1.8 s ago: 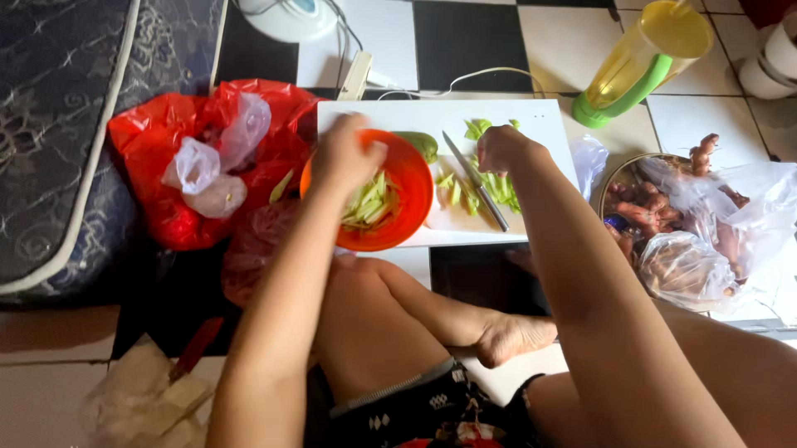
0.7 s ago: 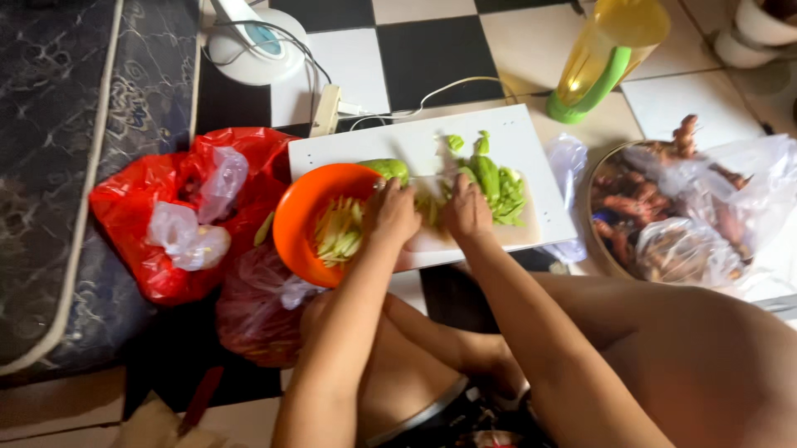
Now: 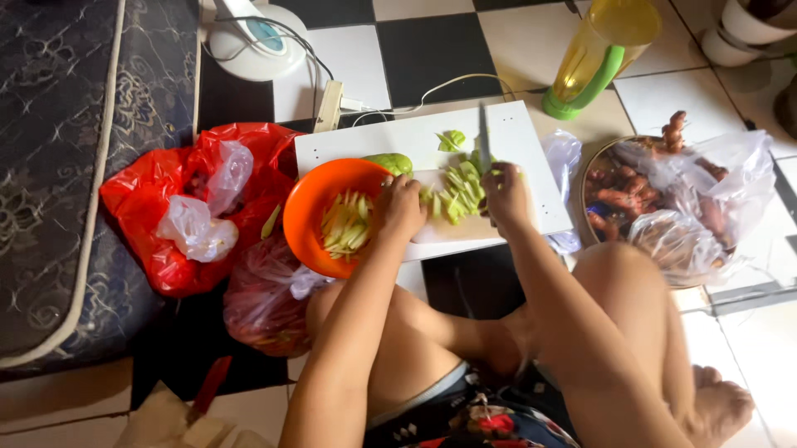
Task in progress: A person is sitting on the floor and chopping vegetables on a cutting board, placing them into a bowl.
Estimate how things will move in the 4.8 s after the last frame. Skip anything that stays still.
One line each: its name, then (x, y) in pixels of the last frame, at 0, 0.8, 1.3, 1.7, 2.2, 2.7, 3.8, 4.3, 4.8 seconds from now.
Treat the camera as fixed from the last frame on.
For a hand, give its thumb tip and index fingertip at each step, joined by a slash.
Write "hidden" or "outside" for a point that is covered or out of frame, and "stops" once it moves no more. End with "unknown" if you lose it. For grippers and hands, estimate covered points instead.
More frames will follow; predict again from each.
small kitchen knife: (484, 152) (479, 194) (459, 195) (456, 189) (464, 177) (377, 193) (458, 199) (461, 192) (451, 191)
bunch of green chayote strips: (440, 202) (448, 196) (444, 197) (445, 189) (450, 173) (360, 206) hidden hidden hidden
left hand: (422, 209)/(416, 198) (447, 208)/(426, 185) (451, 219)/(431, 186) (455, 203)/(436, 179) (460, 190)/(442, 165) (368, 213)/(344, 187) (436, 228)/(435, 195) (440, 207)/(421, 187) (447, 200)/(432, 183)
right hand: (489, 173)/(497, 166) (483, 213)/(479, 200) (473, 216)/(467, 209) (474, 216)/(467, 206) (481, 205)/(472, 194) (399, 214)/(387, 208) (471, 218)/(465, 210) (475, 215)/(469, 205) (470, 219)/(460, 210)

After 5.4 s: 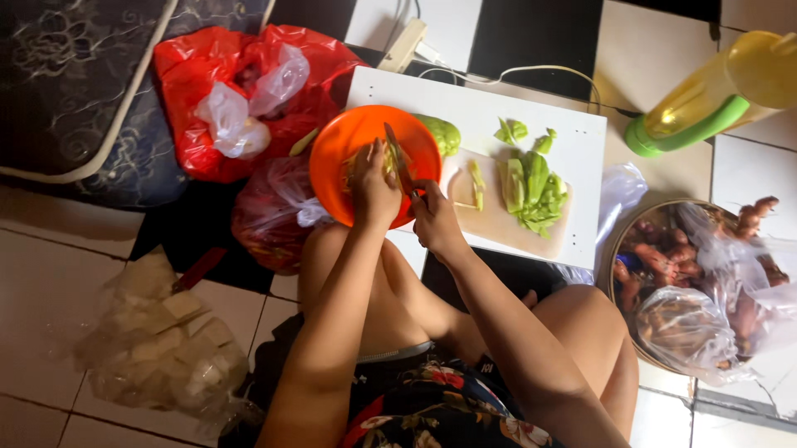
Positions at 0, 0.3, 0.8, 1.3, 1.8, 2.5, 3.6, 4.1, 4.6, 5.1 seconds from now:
small kitchen knife: (400, 164) (395, 164) (492, 188) (494, 202) (481, 201) (413, 159) (495, 197) (534, 196) (527, 197) (508, 195)
small bunch of green chayote strips: (477, 184) (477, 184) (477, 184) (477, 197) (480, 195) (406, 156) hidden hidden hidden hidden
peeled chayote piece: hidden hidden hidden hidden hidden (514, 186) (514, 186) (516, 186) (512, 177) (478, 177)
left hand: (394, 173)/(381, 142) (391, 194)/(386, 149) (474, 195)/(480, 181) (468, 205)/(469, 183) (481, 203)/(474, 185) (411, 164)/(402, 146) (469, 199)/(471, 174) (503, 192)/(500, 180) (512, 189)/(501, 183) (471, 189)/(464, 177)
right hand: (417, 198)/(407, 186) (414, 195)/(404, 187) (501, 215)/(500, 204) (510, 233)/(505, 222) (488, 231)/(481, 223) (429, 196)/(420, 188) (506, 231)/(504, 222) (535, 233)/(532, 222) (530, 230)/(529, 218) (512, 230)/(510, 218)

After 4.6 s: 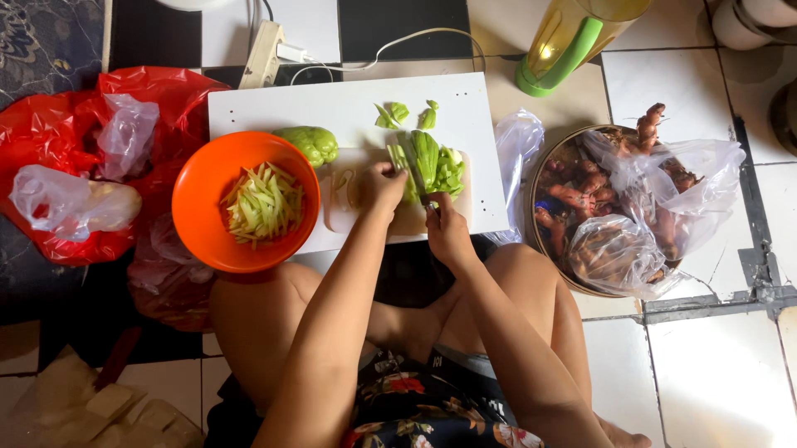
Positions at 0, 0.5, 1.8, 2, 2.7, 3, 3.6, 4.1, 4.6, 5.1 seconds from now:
small kitchen knife: (418, 178) (402, 180) (390, 199) (399, 190) (401, 188) (407, 186) (394, 187) (395, 187) (394, 184) (388, 188)
peeled chayote piece: (398, 162) (360, 174) (344, 177) (344, 176) (379, 183) (373, 175) (378, 182) stops
left hand: (407, 172)/(396, 169) (363, 186)/(355, 175) (358, 197)/(354, 178) (351, 194)/(351, 173) (370, 193)/(368, 175) (379, 204)/(371, 176) (385, 197)/(379, 173) (383, 203)/(379, 185) (383, 193)/(380, 174) (378, 198)/(379, 176)
right hand: (431, 210)/(427, 199) (416, 214)/(412, 202) (405, 234)/(401, 220) (413, 223)/(411, 210) (414, 220)/(412, 206) (420, 221)/(420, 207) (413, 219)/(409, 206) (414, 220)/(411, 206) (410, 215)/(405, 196) (410, 220)/(398, 201)

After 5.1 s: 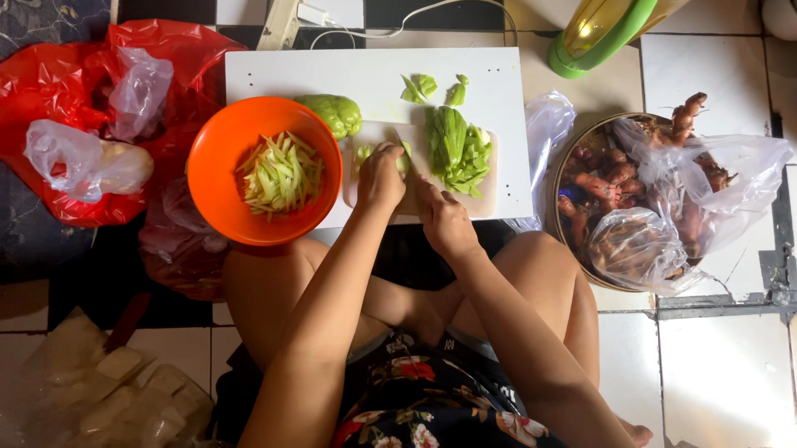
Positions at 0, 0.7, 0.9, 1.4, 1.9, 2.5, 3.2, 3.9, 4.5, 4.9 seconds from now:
peeled chayote piece: (400, 159) (399, 160) (400, 160) (399, 160) (401, 167) (397, 168) (396, 173) stops
left hand: (398, 176)/(400, 153) (400, 176)/(400, 156) (401, 174)/(398, 157) (400, 176)/(399, 160) (400, 176)/(399, 164) (397, 176)/(392, 165) (392, 184)/(395, 168) (395, 197)/(395, 172) (390, 189)/(395, 166) (388, 191)/(393, 169)
right hand: (431, 201)/(419, 181) (429, 209)/(418, 184) (431, 197)/(423, 176) (426, 206)/(417, 184) (427, 203)/(415, 181) (431, 200)/(420, 181) (432, 199)/(420, 182) (427, 199)/(418, 181) (418, 207)/(409, 186) (415, 207)/(406, 188)

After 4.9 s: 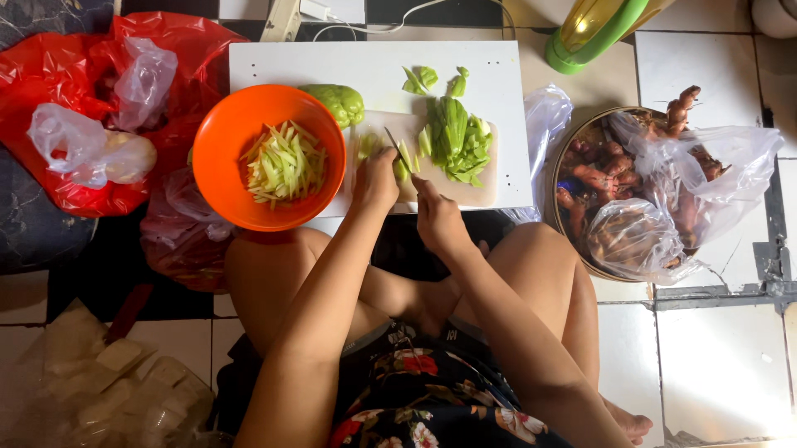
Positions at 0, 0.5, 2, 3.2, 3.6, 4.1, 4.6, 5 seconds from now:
small kitchen knife: (402, 159) (403, 158) (401, 156) (402, 153) (399, 157) (441, 152) (415, 153) (395, 155)
bunch of green chayote strips: hidden hidden (425, 148) (425, 148) (425, 148) (425, 148) (396, 157) (391, 151)
left hand: (392, 182)/(396, 160) (394, 183)/(396, 160) (393, 172)/(399, 162) (394, 165)/(396, 158) (395, 166)/(395, 159) (399, 159)/(399, 140) (398, 185)/(378, 136) (399, 169)/(384, 133)
right hand: (419, 196)/(410, 178) (424, 190)/(414, 176) (417, 196)/(409, 176) (423, 192)/(414, 173) (415, 196)/(407, 176) (447, 182)/(441, 160) (429, 189)/(423, 172) (415, 188)/(404, 175)

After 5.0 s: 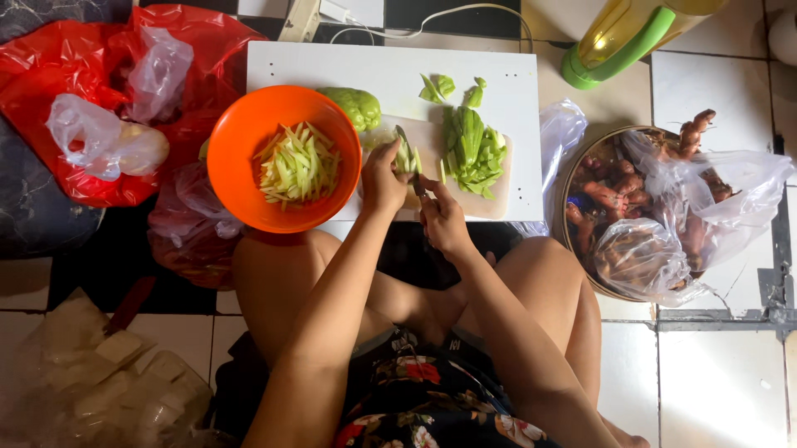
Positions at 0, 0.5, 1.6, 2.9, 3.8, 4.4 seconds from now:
small kitchen knife: (410, 162) (383, 131) (313, 173) (408, 172) (319, 153) (333, 126)
bunch of green chayote strips: (405, 157) (380, 131) (291, 149) hidden hidden hidden
small bunch of green chayote strips: hidden hidden (382, 167) (399, 164) (310, 145) (279, 144)
left hand: (412, 176)/(400, 139) (394, 153)/(367, 113) (277, 183)/(281, 147) (391, 170)/(386, 153) (315, 143)/(303, 128) (291, 145)/(281, 133)
right hand: (429, 196)/(418, 182) (406, 185)/(397, 160) (349, 206)/(346, 176) (422, 206)/(418, 199) (345, 195)/(337, 187) (355, 174)/(351, 168)

